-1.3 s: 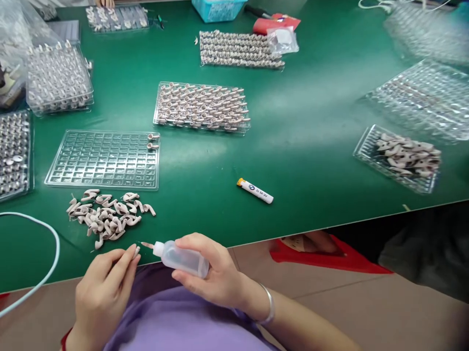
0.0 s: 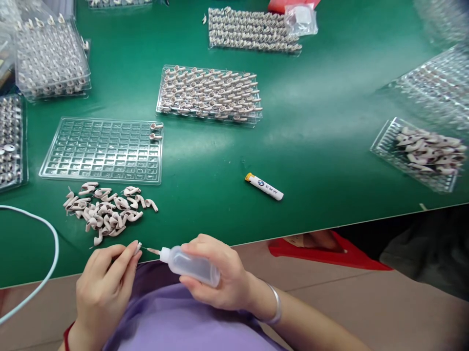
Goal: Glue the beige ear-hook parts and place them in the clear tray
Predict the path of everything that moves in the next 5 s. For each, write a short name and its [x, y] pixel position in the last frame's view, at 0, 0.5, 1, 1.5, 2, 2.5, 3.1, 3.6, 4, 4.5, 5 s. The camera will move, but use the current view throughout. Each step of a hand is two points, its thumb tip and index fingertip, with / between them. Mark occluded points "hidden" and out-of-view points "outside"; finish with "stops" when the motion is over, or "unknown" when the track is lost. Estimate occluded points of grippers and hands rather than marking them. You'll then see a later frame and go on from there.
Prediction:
translucent glue bottle: [191, 265] [171, 292] [170, 290] [170, 289] [221, 233] [224, 211] [227, 210] [223, 210] [222, 218] stops
beige ear-hook part: [138, 247] [154, 275] [157, 266] [158, 265] [166, 245] [153, 142] [152, 147] stops
beige ear-hook part: hidden hidden hidden hidden hidden hidden hidden hidden [136, 195] [141, 197] [134, 205]
left hand: [132, 256]/[139, 243] [160, 278]/[162, 277] [163, 272]/[163, 273] [167, 271]/[164, 266] [165, 247]/[165, 242] [150, 140]/[155, 145] [133, 179]/[130, 183] [126, 195]/[132, 196] [132, 196]/[139, 197] [135, 200]/[145, 200] [130, 202]/[137, 202]
right hand: [184, 279]/[182, 251] [176, 278]/[167, 276] [174, 274]/[166, 275] [174, 273]/[167, 273] [193, 246]/[209, 225] [202, 219]/[218, 201] [203, 219]/[219, 201] [201, 219]/[217, 202] [200, 223]/[212, 207] [198, 223]/[209, 207] [196, 223]/[207, 204]

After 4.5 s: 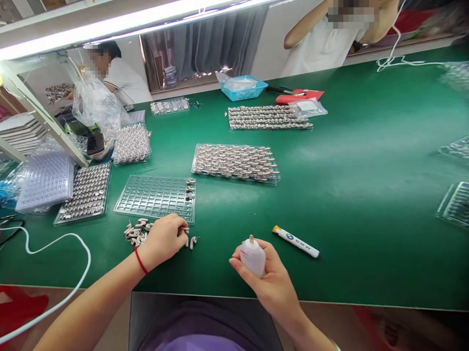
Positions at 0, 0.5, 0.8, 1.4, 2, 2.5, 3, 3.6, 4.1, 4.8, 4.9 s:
translucent glue bottle: [253, 257] [252, 257] [232, 268] [215, 284] [222, 286] [227, 281] [225, 293] [224, 293] [221, 313] [208, 318] [208, 318]
beige ear-hook part: [184, 230] [180, 234] [181, 256] [203, 283] [209, 286] [186, 268] [186, 267] [186, 266] [192, 295] [197, 287] [197, 286]
left hand: [179, 231]/[187, 233] [177, 232]/[182, 233] [176, 260]/[183, 255] [191, 289]/[200, 287] [194, 293]/[206, 289] [179, 279]/[184, 271] [180, 277]/[184, 270] [181, 277]/[185, 270] [190, 307]/[192, 303] [203, 300]/[200, 314] [202, 299]/[199, 314]
right hand: [232, 259]/[242, 247] [230, 259]/[240, 245] [220, 276]/[219, 255] [202, 301]/[203, 270] [207, 305]/[209, 274] [219, 297]/[222, 267] [220, 305]/[216, 276] [219, 306]/[214, 275] [217, 308]/[212, 287] [209, 303]/[205, 302] [209, 303]/[205, 301]

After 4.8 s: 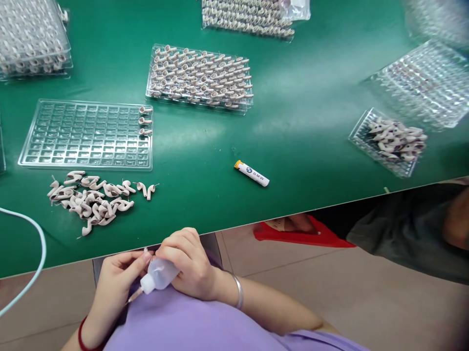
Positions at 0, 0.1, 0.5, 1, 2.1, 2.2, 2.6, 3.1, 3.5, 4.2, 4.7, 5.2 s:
translucent glue bottle: [161, 273] [161, 273] [161, 273] [205, 228] [210, 205] [211, 202] [208, 200] [187, 192] [184, 221] [183, 233] [184, 228] [171, 250]
beige ear-hook part: [147, 253] [147, 252] [148, 251] [147, 262] [140, 138] stops
beige ear-hook part: hidden hidden hidden hidden hidden hidden [146, 189] [162, 197] [157, 227] [155, 241] [143, 238] [121, 243]
left hand: [156, 256]/[154, 267] [155, 256]/[153, 267] [156, 253]/[153, 259] [149, 268]/[151, 263] [144, 152]/[142, 156] [147, 172]/[148, 175] [150, 183]/[148, 191] [159, 206]/[165, 194] [157, 234]/[162, 233] [156, 244]/[154, 256] [142, 244]/[146, 237] [123, 251]/[124, 248]
right hand: [163, 257]/[158, 258] [162, 257]/[158, 258] [163, 255]/[158, 257] [181, 239]/[194, 222] [189, 212]/[200, 198] [187, 213]/[199, 197] [184, 213]/[196, 194] [161, 210]/[175, 187] [159, 238]/[172, 211] [157, 257]/[169, 224] [165, 257]/[173, 215] [163, 268]/[164, 240]

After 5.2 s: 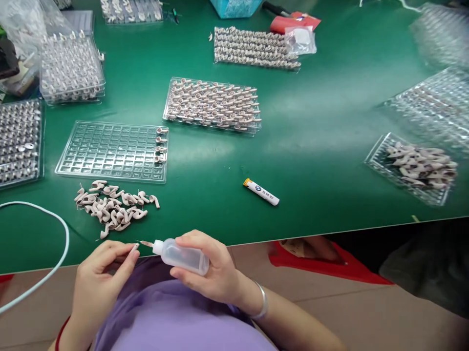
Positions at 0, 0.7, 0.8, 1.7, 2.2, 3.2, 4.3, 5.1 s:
translucent glue bottle: [182, 256] [183, 260] [182, 261] [189, 253] [169, 280] [168, 277] [219, 216] [201, 236]
beige ear-hook part: [136, 247] [139, 243] [139, 243] [140, 253] [154, 262] [157, 259] [161, 164] [162, 167]
beige ear-hook part: [155, 201] [155, 201] [155, 201] [155, 201] [155, 201] [155, 201] [155, 201] [174, 238]
left hand: [137, 254]/[138, 252] [135, 251]/[138, 243] [135, 251]/[138, 243] [138, 260]/[141, 251] [160, 265]/[161, 274] [161, 262]/[163, 265] [155, 168]/[156, 171] [168, 237]/[170, 239]
right hand: [175, 273]/[177, 246] [176, 272]/[173, 249] [175, 272]/[173, 249] [180, 272]/[183, 239] [174, 268]/[164, 261] [173, 265]/[164, 260] [196, 227]/[205, 208] [181, 246]/[188, 226]

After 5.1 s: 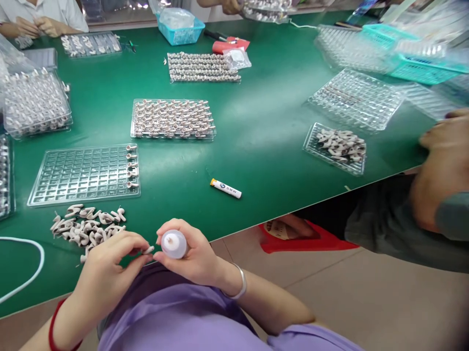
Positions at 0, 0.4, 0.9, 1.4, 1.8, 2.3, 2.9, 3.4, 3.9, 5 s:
translucent glue bottle: [174, 244] [168, 256] [172, 260] [167, 250] [169, 261] [168, 265] [168, 266] [172, 248] [166, 257] [162, 296]
beige ear-hook part: [149, 251] [148, 265] [148, 269] [145, 263] [126, 258] [128, 256] [128, 257] [130, 259] [136, 265] [146, 274]
left hand: [146, 251]/[147, 252] [143, 264]/[154, 263] [142, 267]/[155, 266] [139, 265]/[147, 260] [126, 266]/[127, 258] [128, 264]/[129, 256] [127, 264]/[128, 257] [129, 265]/[131, 259] [136, 270]/[139, 263] [152, 275]/[157, 282]
right hand: [157, 257]/[160, 237] [153, 273]/[154, 252] [153, 279]/[157, 257] [155, 276]/[159, 239] [165, 277]/[164, 251] [164, 277]/[160, 254] [166, 278]/[159, 254] [164, 267]/[165, 235] [163, 286]/[155, 243] [161, 274]/[156, 277]

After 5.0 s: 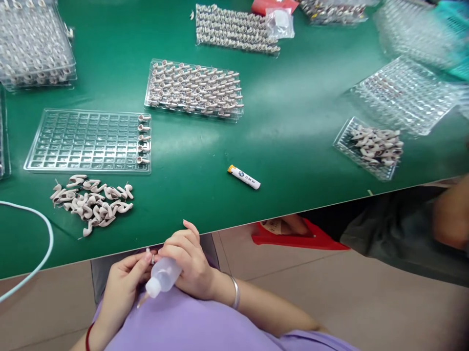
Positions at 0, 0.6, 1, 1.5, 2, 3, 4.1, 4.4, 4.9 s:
translucent glue bottle: [164, 276] [162, 275] [207, 253] [220, 226] [223, 225] [208, 216] [168, 249] [168, 249] [170, 247]
beige ear-hook part: [149, 253] [149, 253] [147, 259] [126, 164] [127, 164] stops
beige ear-hook part: [129, 190] [129, 190] [129, 190] [129, 190] [129, 190] [138, 195] [149, 258] stops
left hand: [156, 255]/[159, 260] [155, 254]/[157, 260] [151, 268]/[148, 266] [124, 165]/[129, 169] [123, 166]/[125, 169] [137, 201]/[137, 200] [150, 261]/[145, 282] [149, 262]/[145, 283] [147, 261]/[149, 276]
right hand: [164, 254]/[159, 257] [164, 253]/[160, 256] [187, 248]/[195, 236] [195, 224]/[205, 215] [195, 220]/[206, 214] [185, 228]/[196, 207] [155, 268]/[154, 248] [156, 270]/[154, 249] [156, 270]/[157, 244]

